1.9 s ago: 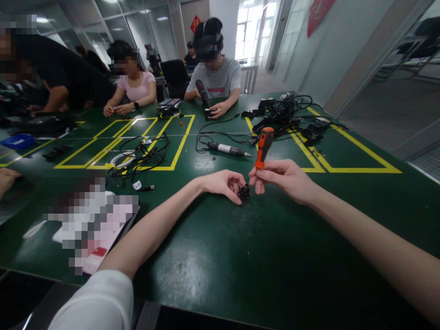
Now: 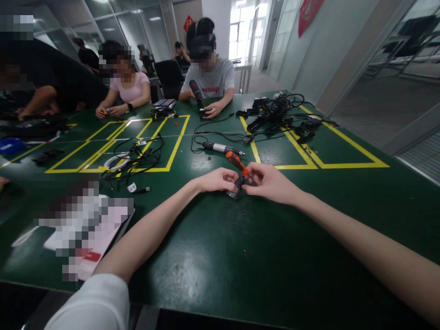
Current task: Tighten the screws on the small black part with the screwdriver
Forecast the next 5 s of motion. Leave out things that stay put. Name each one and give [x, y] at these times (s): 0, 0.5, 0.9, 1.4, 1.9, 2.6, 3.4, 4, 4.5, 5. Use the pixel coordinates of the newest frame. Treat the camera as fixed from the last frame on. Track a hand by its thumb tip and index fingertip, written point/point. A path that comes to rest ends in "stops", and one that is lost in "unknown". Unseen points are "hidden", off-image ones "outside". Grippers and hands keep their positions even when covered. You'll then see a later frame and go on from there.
orange and black screwdriver: [239, 164] [236, 166] [236, 167] [241, 162] [260, 140] [254, 153] [254, 162] [250, 162] [249, 156] [259, 162]
left hand: [237, 192]/[236, 188] [238, 187]/[236, 189] [236, 184]/[235, 189] [240, 183]/[235, 184] [252, 197]/[237, 185] [251, 204]/[241, 192] stops
right hand: [243, 188]/[250, 183] [244, 187]/[250, 183] [242, 187]/[247, 186] [247, 177]/[247, 178] [248, 160]/[254, 164] [241, 174]/[245, 174] [240, 185]/[243, 183] [240, 187]/[243, 180] [245, 177]/[243, 181] [243, 185]/[248, 183]

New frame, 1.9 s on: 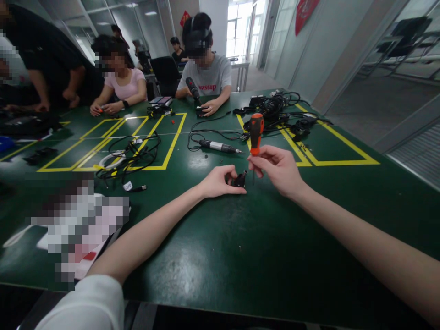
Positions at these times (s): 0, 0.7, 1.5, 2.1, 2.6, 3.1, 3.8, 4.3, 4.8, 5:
orange and black screwdriver: [256, 138] [250, 151] [249, 160] [246, 159] [245, 154] [254, 159] [251, 161] [254, 156] [244, 154] [250, 156]
left hand: [248, 194]/[233, 182] [247, 201]/[237, 189] [247, 201]/[239, 190] [246, 201]/[237, 190] [248, 201]/[235, 189] [247, 200]/[238, 189] stops
right hand: [244, 158]/[250, 162] [236, 171]/[241, 172] [236, 182]/[239, 180] [236, 184]/[239, 178] [241, 175]/[239, 179] [238, 183]/[244, 180] [238, 184]/[240, 181] [239, 181]/[242, 175] [240, 177]/[237, 179] [241, 179]/[241, 177]

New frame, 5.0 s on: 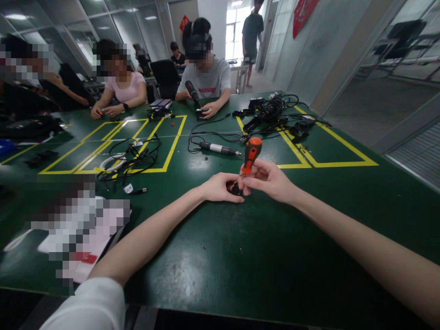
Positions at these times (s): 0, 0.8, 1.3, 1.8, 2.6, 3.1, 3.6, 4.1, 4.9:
orange and black screwdriver: [250, 159] [245, 163] [242, 162] [242, 164] [244, 164] [240, 168] [230, 163] [235, 163] [239, 167]
small black part: [234, 189] [229, 195] [230, 198] [230, 198] [230, 198] [235, 197] [239, 196] [240, 201] [240, 200]
left hand: [245, 202]/[239, 194] [230, 219]/[228, 199] [248, 148]/[261, 140] [268, 156]/[250, 152] [261, 152]/[259, 154] [270, 170]/[248, 155] [256, 149]/[236, 156] [246, 161]/[240, 159] [243, 169]/[254, 154]
right hand: [241, 182]/[241, 179] [238, 184]/[236, 185] [236, 181]/[234, 188] [209, 277]/[189, 258] [241, 230]/[228, 232] [231, 207]/[221, 196] [225, 204]/[232, 194] [235, 206]/[234, 197] [233, 203]/[238, 200]

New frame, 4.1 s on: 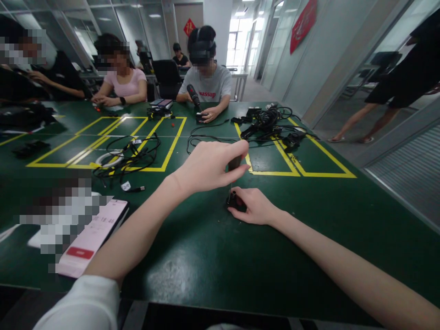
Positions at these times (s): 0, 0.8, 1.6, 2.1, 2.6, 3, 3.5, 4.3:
orange and black screwdriver: [234, 167] [237, 171] [235, 171] [221, 171] [228, 167] [223, 167] [224, 173] [217, 174]
left hand: [244, 166]/[238, 164] [240, 173]/[251, 160] [236, 178]/[254, 158] [238, 176]/[231, 178] [236, 186]/[232, 195] [230, 186]/[226, 188] [228, 187]/[232, 190] [231, 190]/[223, 188]

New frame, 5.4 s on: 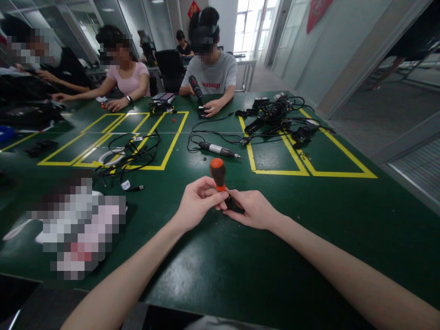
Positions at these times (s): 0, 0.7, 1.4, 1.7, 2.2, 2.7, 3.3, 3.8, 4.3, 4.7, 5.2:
orange and black screwdriver: [219, 177] [215, 175] [222, 177] [214, 176] [221, 172] [216, 168] [216, 171] [220, 173] [215, 173] stops
left hand: [233, 197]/[221, 192] [233, 193]/[218, 189] [233, 196]/[218, 189] [233, 191]/[221, 184] [229, 189]/[210, 151] [226, 187]/[229, 161] [226, 181]/[223, 152] [230, 178]/[227, 166] [221, 169]/[224, 169] [219, 175]/[226, 166] [234, 180]/[240, 167]

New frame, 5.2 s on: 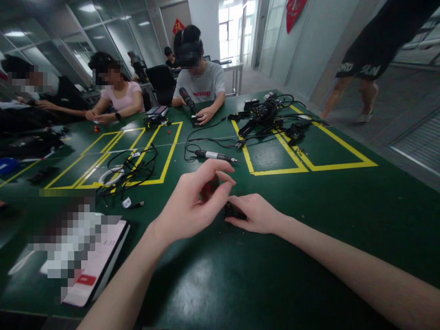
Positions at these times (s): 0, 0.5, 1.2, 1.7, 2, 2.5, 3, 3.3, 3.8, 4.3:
orange and black screwdriver: [212, 185] [217, 186] [216, 178] [211, 174] [212, 176] [219, 174] [219, 175] [222, 176] [220, 173] [218, 174]
left hand: [230, 188]/[235, 174] [208, 167]/[220, 178] [218, 181]/[223, 170] [219, 185]/[222, 180] [221, 188]/[223, 184] [223, 188]/[222, 182] [220, 185]/[222, 181] [219, 187]/[224, 187] [222, 187]/[221, 183] [223, 187]/[223, 181]

